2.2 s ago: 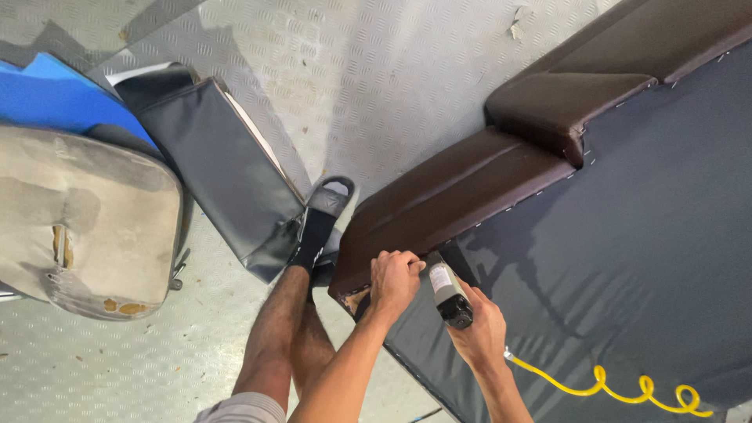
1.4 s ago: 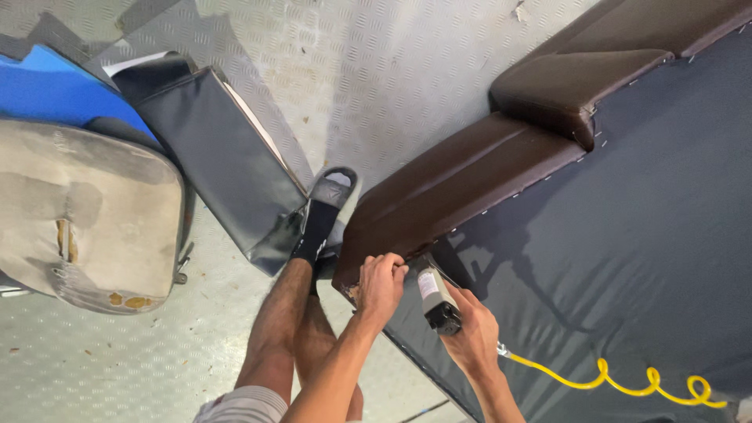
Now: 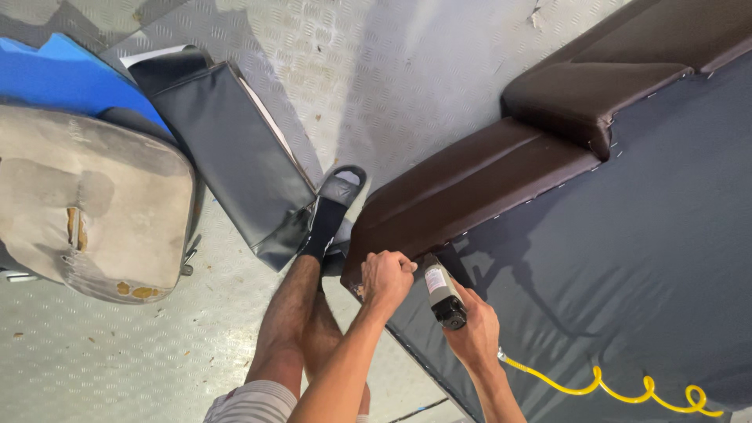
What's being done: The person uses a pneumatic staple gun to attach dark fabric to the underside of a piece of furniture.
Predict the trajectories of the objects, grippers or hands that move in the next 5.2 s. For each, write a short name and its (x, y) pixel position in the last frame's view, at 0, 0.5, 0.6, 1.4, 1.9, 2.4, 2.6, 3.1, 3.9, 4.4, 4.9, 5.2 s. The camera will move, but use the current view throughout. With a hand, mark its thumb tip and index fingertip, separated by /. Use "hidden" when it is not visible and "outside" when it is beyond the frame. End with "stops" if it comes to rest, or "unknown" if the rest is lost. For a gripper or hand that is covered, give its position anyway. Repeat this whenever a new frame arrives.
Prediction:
pneumatic staple gun: (443, 293) (437, 297) (438, 298) (434, 299) (457, 307) (465, 308) (471, 307) (493, 299) (479, 295) (467, 287) (468, 280) (473, 272)
left hand: (414, 264)/(410, 269) (407, 273)/(400, 277) (404, 274)/(398, 276) (402, 273)/(397, 267) (366, 275)/(367, 261) (375, 274)/(361, 269) (371, 270)/(366, 262) (357, 260)/(355, 256) (427, 248)/(421, 249) stops
right hand: (448, 313)/(446, 273) (443, 317)/(442, 282) (445, 317)/(442, 282) (441, 316)/(439, 281) (464, 330)/(461, 289) (473, 332)/(469, 292) (477, 330)/(474, 292) (489, 319)/(493, 290) (477, 315)/(479, 284) (465, 304)/(466, 278) (467, 296)/(469, 272) (469, 294)/(475, 281)

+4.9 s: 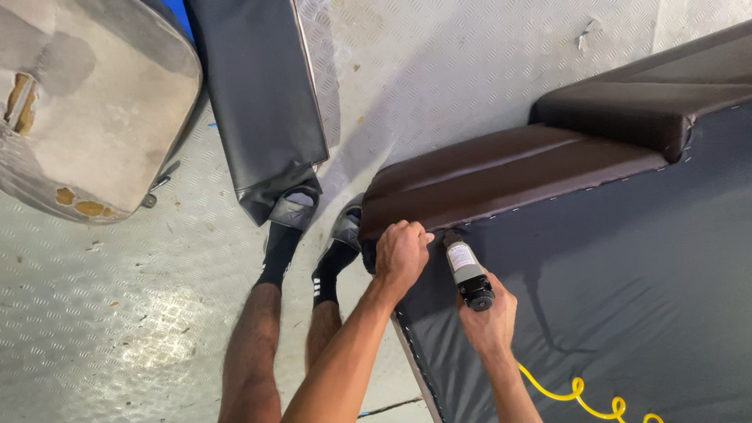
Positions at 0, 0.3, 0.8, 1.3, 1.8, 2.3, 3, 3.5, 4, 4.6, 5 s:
pneumatic staple gun: (468, 271) (472, 266) (469, 272) (451, 276) (451, 275) (456, 283) (441, 279) (439, 278) (429, 289) (428, 278) (429, 276)
dark fabric sheet: (626, 290) (627, 291) (626, 293) (621, 295) (617, 293) (615, 295) (607, 298) (608, 299) (605, 298) (593, 296) (591, 296)
left hand: (430, 232)/(422, 237) (432, 232)/(422, 237) (420, 238)/(411, 243) (419, 237)/(412, 242) (420, 236)/(412, 243) (404, 256)/(395, 250) (398, 243)/(391, 247) stops
right hand: (464, 287)/(470, 264) (465, 287)/(471, 276) (463, 293)/(468, 283) (447, 293)/(452, 276) (446, 289)/(453, 269) (453, 300)/(460, 278) (436, 296)/(443, 274) (434, 293)/(440, 270) (426, 306)/(431, 278) (424, 294)/(430, 270) (427, 293)/(433, 269)

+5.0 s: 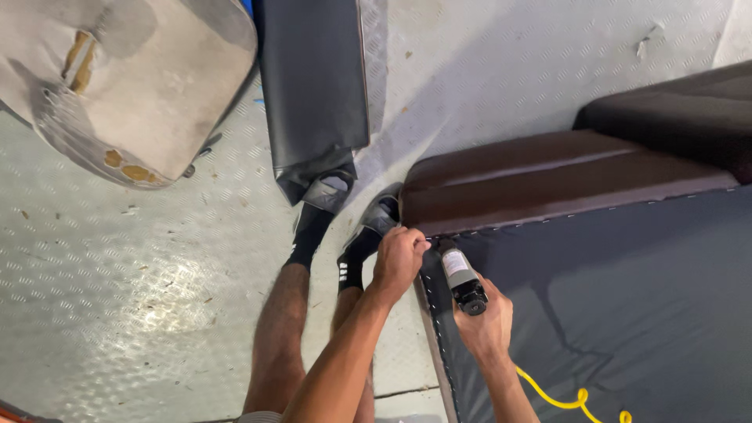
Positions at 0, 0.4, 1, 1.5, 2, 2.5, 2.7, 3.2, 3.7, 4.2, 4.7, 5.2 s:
pneumatic staple gun: (463, 278) (462, 275) (459, 281) (452, 279) (452, 276) (458, 283) (452, 280) (451, 278) (459, 281) (499, 298) (497, 305) (511, 305)
left hand: (430, 245)/(424, 244) (428, 244)/(423, 242) (422, 240)/(414, 235) (420, 240)/(414, 234) (420, 241)/(416, 235) (423, 243)/(416, 236) (421, 241)/(411, 235) (422, 243)/(411, 239) (421, 240)/(411, 237) (415, 242)/(407, 241) (421, 245)/(417, 245) (407, 252)/(396, 248)
right hand: (459, 295)/(467, 272) (458, 293)/(467, 270) (457, 300)/(463, 266) (458, 301)/(455, 265) (457, 302)/(458, 267) (462, 305)/(461, 271) (459, 299)/(459, 267) (458, 300)/(456, 264) (465, 305)/(461, 266) (496, 317)/(503, 287) (492, 323)/(498, 291) (508, 323)/(514, 295)

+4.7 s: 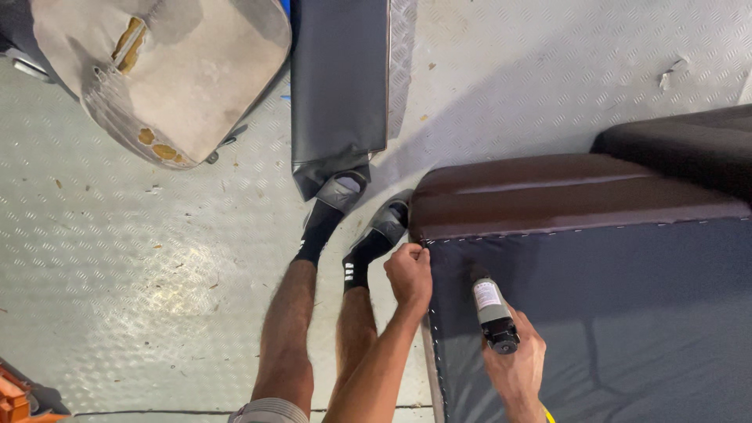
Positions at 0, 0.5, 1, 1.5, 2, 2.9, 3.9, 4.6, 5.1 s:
pneumatic staple gun: (493, 311) (508, 313) (507, 314) (504, 316) (506, 312) (509, 311) (504, 308) (510, 309) (503, 309)
left hand: (424, 248)/(420, 248) (410, 254)/(400, 249) (424, 257)/(414, 256) (424, 258)/(421, 267) (414, 256)/(409, 255) (410, 254)/(408, 257) (424, 259)/(419, 257) (428, 261)/(423, 264) (424, 255)/(420, 253)
right hand: (488, 330)/(496, 298) (503, 331)/(512, 304) (502, 330)/(510, 309) (500, 331)/(507, 307) (503, 331)/(509, 316) (506, 327)/(513, 309) (500, 327)/(505, 303) (506, 330)/(513, 311) (500, 328)/(505, 304)

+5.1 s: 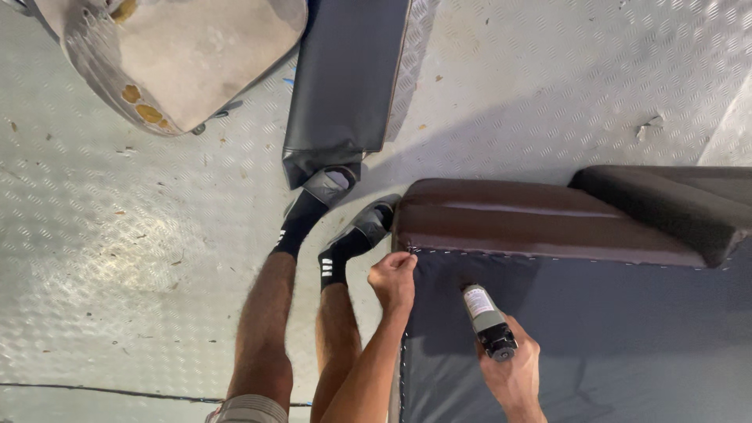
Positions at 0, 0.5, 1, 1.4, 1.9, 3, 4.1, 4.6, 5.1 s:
pneumatic staple gun: (486, 318) (489, 319) (482, 309) (476, 303) (492, 286) (517, 276) (502, 283) (516, 283) (505, 288)
dark fabric sheet: (602, 356) (602, 353) (600, 353) (605, 345) (620, 344) (640, 333) (643, 332) (645, 330) (649, 326)
left hand: (413, 257)/(409, 256) (415, 257)/(409, 253) (416, 255)/(400, 251) (428, 254)/(412, 247) (451, 256)/(429, 242) (467, 270)/(454, 263) (462, 263)/(465, 269) (467, 270)/(465, 270) (472, 266)/(467, 265)
right hand: (482, 336)/(489, 313) (482, 337)/(491, 320) (482, 330)/(485, 315) (473, 323)/(481, 325) (483, 312)/(484, 295) (505, 303)/(511, 290) (519, 304)/(505, 269) (522, 307)/(522, 277) (523, 311)/(506, 269)

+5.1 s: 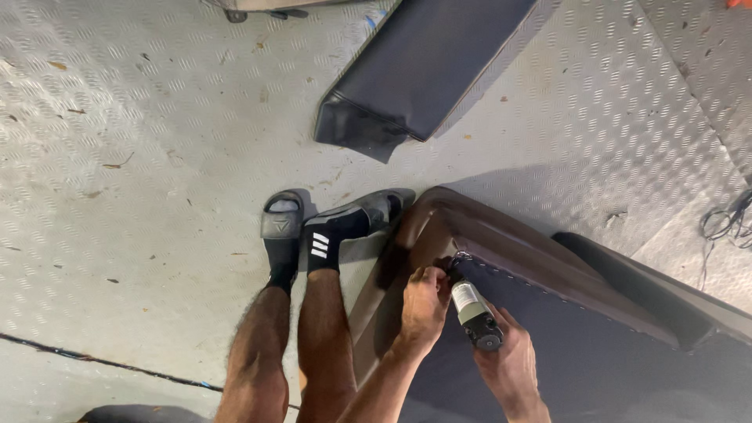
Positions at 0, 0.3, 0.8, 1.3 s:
left hand: (448, 281)/(443, 278) (446, 280)/(441, 279) (387, 299)/(382, 297) (376, 314)/(376, 315)
right hand: (481, 337)/(482, 295) (478, 339)/(477, 291) (483, 348)/(486, 314) (473, 338)/(475, 296)

